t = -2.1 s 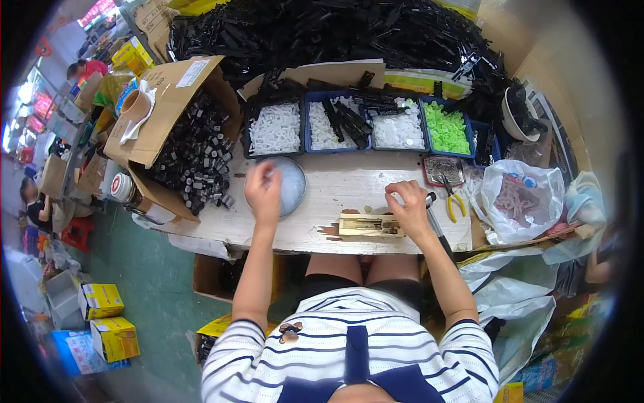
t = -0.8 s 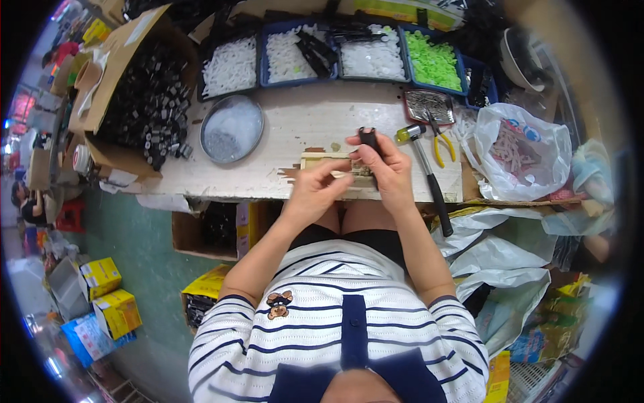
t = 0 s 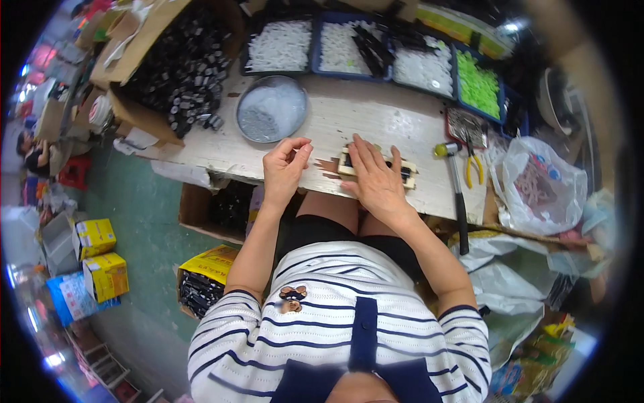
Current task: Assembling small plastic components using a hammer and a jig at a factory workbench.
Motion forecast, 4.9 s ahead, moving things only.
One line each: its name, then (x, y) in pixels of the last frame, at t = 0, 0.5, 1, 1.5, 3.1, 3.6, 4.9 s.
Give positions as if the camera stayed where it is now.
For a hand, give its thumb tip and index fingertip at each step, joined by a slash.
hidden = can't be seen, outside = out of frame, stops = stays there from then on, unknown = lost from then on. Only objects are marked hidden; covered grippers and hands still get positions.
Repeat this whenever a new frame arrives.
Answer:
yellow-handled pliers: (472, 160) (472, 160) (472, 160) (472, 160) (472, 146) (486, 148) (481, 168)
small black and silver block: hidden (215, 122) (223, 135) (351, 158) stops
left hand: (307, 146)/(308, 142) (224, 125)/(215, 118) (227, 139)/(223, 132) (353, 157)/(350, 152) (335, 39)/(334, 38) (362, 75)/(361, 73) (378, 169)/(382, 153)
right hand: (346, 184)/(353, 146) (354, 182)/(355, 154) (376, 180)/(373, 168) (401, 173)/(397, 168) (457, 159)/(466, 156) (477, 158)/(482, 155) (429, 152)/(424, 144)

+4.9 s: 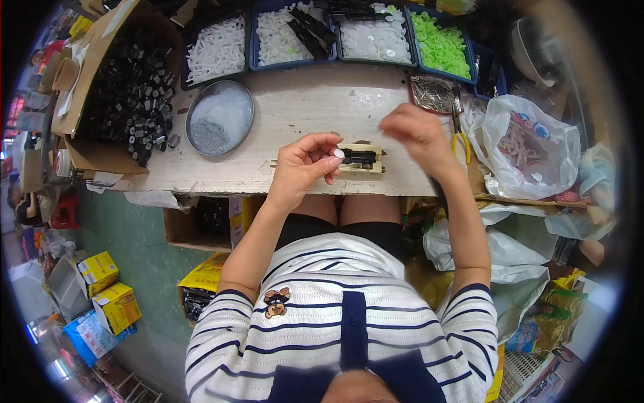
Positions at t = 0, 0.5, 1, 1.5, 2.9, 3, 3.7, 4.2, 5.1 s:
small white plastic gear: (339, 154) (340, 160) (327, 157) (318, 150) (324, 153) (325, 153) (324, 157) (324, 157) hidden
left hand: (338, 159)/(340, 141) (342, 170)/(343, 140) (327, 162)/(331, 144) (323, 156)/(325, 141) (321, 152)/(321, 136) (322, 151)/(321, 135) (360, 43)/(361, 42) (365, 30)/(364, 28) (346, 164)/(347, 156)
right hand: (395, 129)/(387, 122) (361, 163)/(345, 158) (344, 155)/(341, 148) (340, 149)/(342, 146) (349, 143)/(351, 139) (354, 140)/(356, 137) (381, 140)/(377, 132) (387, 128)/(383, 123) (365, 146)/(360, 135)

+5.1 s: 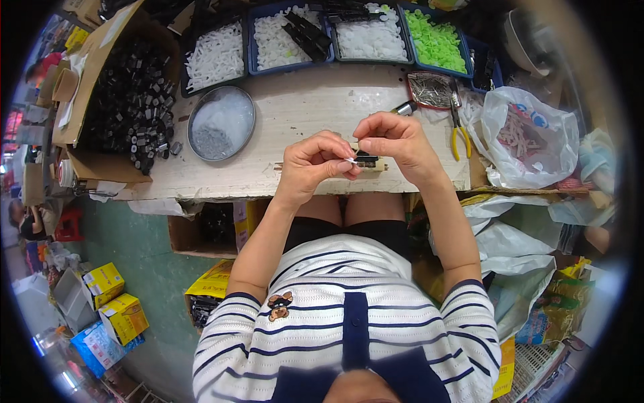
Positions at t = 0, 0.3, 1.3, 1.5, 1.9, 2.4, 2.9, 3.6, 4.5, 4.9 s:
flat white plastic wheel: (351, 160) (351, 165) (329, 157) (329, 155) (334, 155) (334, 155) (334, 155) hidden hidden hidden
small pale plastic gear: hidden hidden hidden hidden hidden hidden hidden (385, 125) (368, 144) (362, 145)
thin metal pin: hidden hidden hidden hidden hidden hidden hidden (396, 118) (369, 139) (362, 143)
left hand: (348, 163)/(349, 156) (347, 166)/(350, 160) (331, 169)/(331, 147) (332, 168)/(332, 147) (328, 167)/(330, 151) (420, 62)/(417, 55) (416, 48)/(417, 47) (383, 125)/(385, 116) (364, 151)/(362, 141) (355, 152)/(355, 143)
right hand: (366, 145)/(360, 133) (353, 155)/(347, 145) (350, 163)/(343, 156) (351, 161)/(344, 157) (386, 148)/(380, 140) (423, 100)/(424, 94) (424, 101)/(418, 93) (407, 112)/(403, 103) (375, 132)/(371, 124) (373, 143)/(370, 133)

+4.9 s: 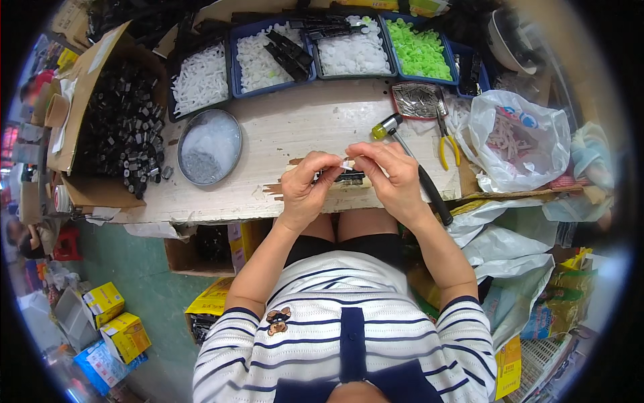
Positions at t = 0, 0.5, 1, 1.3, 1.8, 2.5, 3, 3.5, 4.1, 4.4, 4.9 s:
small pale plastic gear: (347, 163) (327, 174) (328, 175) (329, 175) (329, 175) hidden hidden hidden hidden hidden hidden
thin metal pin: (347, 162) (328, 174) hidden hidden hidden hidden hidden hidden hidden hidden hidden
white plastic rod: hidden hidden hidden hidden hidden hidden hidden hidden (195, 61) (183, 74) (212, 166)
pale pink plastic sleeve: hidden hidden hidden hidden hidden hidden hidden hidden hidden (508, 116) (426, 123)
left hand: (341, 171)/(340, 162) (316, 177)/(315, 168) (322, 182)/(320, 179) (323, 181)/(322, 179) (322, 182)/(320, 176) (323, 179)/(321, 169) (322, 182)/(321, 171) (212, 94)/(205, 87) (197, 62)/(194, 56) (180, 73)/(179, 68) (211, 169)/(208, 165)
right hand: (358, 161)/(355, 152) (345, 178)/(345, 170) (335, 179)/(334, 177) (345, 191)/(348, 188) (576, 292)/(503, 369) (556, 216)/(520, 310) (499, 121)/(500, 121) (490, 111)/(498, 113) (505, 124)/(511, 116) (504, 122)/(509, 112) (432, 128)/(432, 115)

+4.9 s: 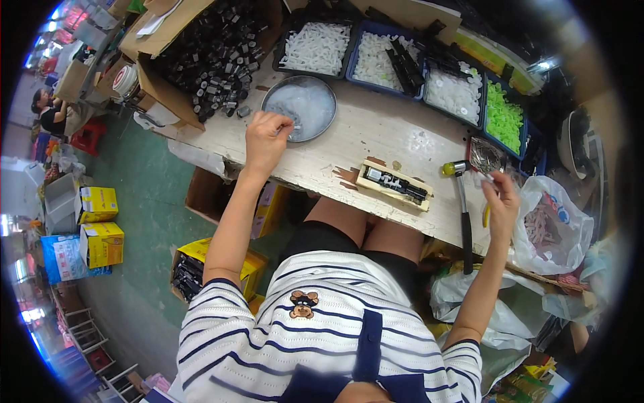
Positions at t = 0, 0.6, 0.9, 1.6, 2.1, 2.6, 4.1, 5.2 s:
black plastic cover: hidden hidden hidden hidden hidden hidden (531, 157) (377, 176)
white plastic rod: (292, 127) (294, 128) (376, 160) (394, 179) (399, 183) (397, 183) (398, 189) hidden
pale pink plastic sleeve: (485, 178) (451, 187) (404, 171) (404, 182) (415, 190) (411, 188) (411, 195) hidden
left hand: (288, 129)/(289, 124) (293, 130)/(294, 123) (368, 163)/(370, 154) (388, 184)/(396, 175) (389, 189)/(395, 171) (390, 189)/(395, 173) (384, 192)/(385, 188) (363, 183)/(370, 159)
right hand: (488, 185)/(492, 174) (451, 194)/(455, 183) (412, 183)/(414, 171) (412, 191)/(413, 181) (426, 202)/(427, 191) (420, 198)/(420, 188) (536, 153)/(536, 139) (378, 187)/(383, 164)

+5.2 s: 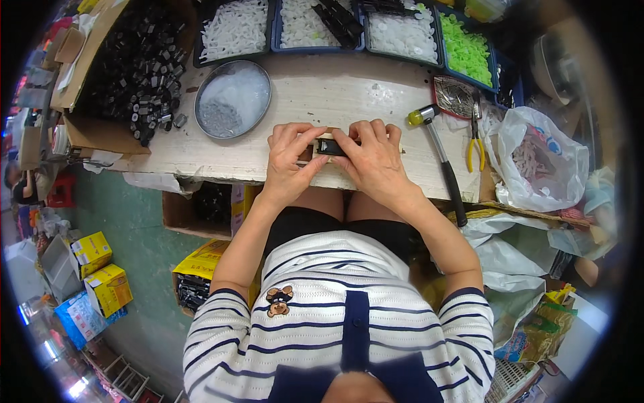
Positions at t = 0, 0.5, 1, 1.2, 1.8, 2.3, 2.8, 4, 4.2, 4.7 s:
yellow-faced hammer with black grip: (444, 161) (431, 131) (437, 184) (435, 187) (436, 190) (411, 168) (393, 167) (447, 173) stops
yellow-handled pliers: (476, 144) (476, 144) (476, 144) (476, 144) (476, 144) (476, 144) (476, 144) (429, 172) (393, 176) (380, 189)
long black plastic housing: (364, 154) (364, 154) (364, 154) (364, 154) (364, 154) (364, 154) hidden (338, 173) (335, 165) (318, 203)
black plastic cover: (335, 147) (357, 149) (360, 148) (360, 148) (360, 148) (357, 149) hidden (338, 173) (336, 165) (318, 203)
left hand: (323, 158)/(323, 131) (328, 158)/(356, 149) (322, 154)/(359, 151) (322, 153)/(358, 150) (325, 150)/(358, 139) (327, 153)/(343, 120) (314, 164)/(294, 117) (346, 147)/(349, 130) (351, 159)/(353, 141) (338, 170)/(348, 176)
right hand: (340, 158)/(338, 132) (429, 147)/(434, 130) (420, 168)/(420, 157) (412, 171)/(415, 165) (405, 174)/(412, 174) (380, 139)/(386, 140) (357, 154)/(362, 147) (426, 170)/(434, 172) (389, 189)/(397, 182) (378, 202)/(387, 192)

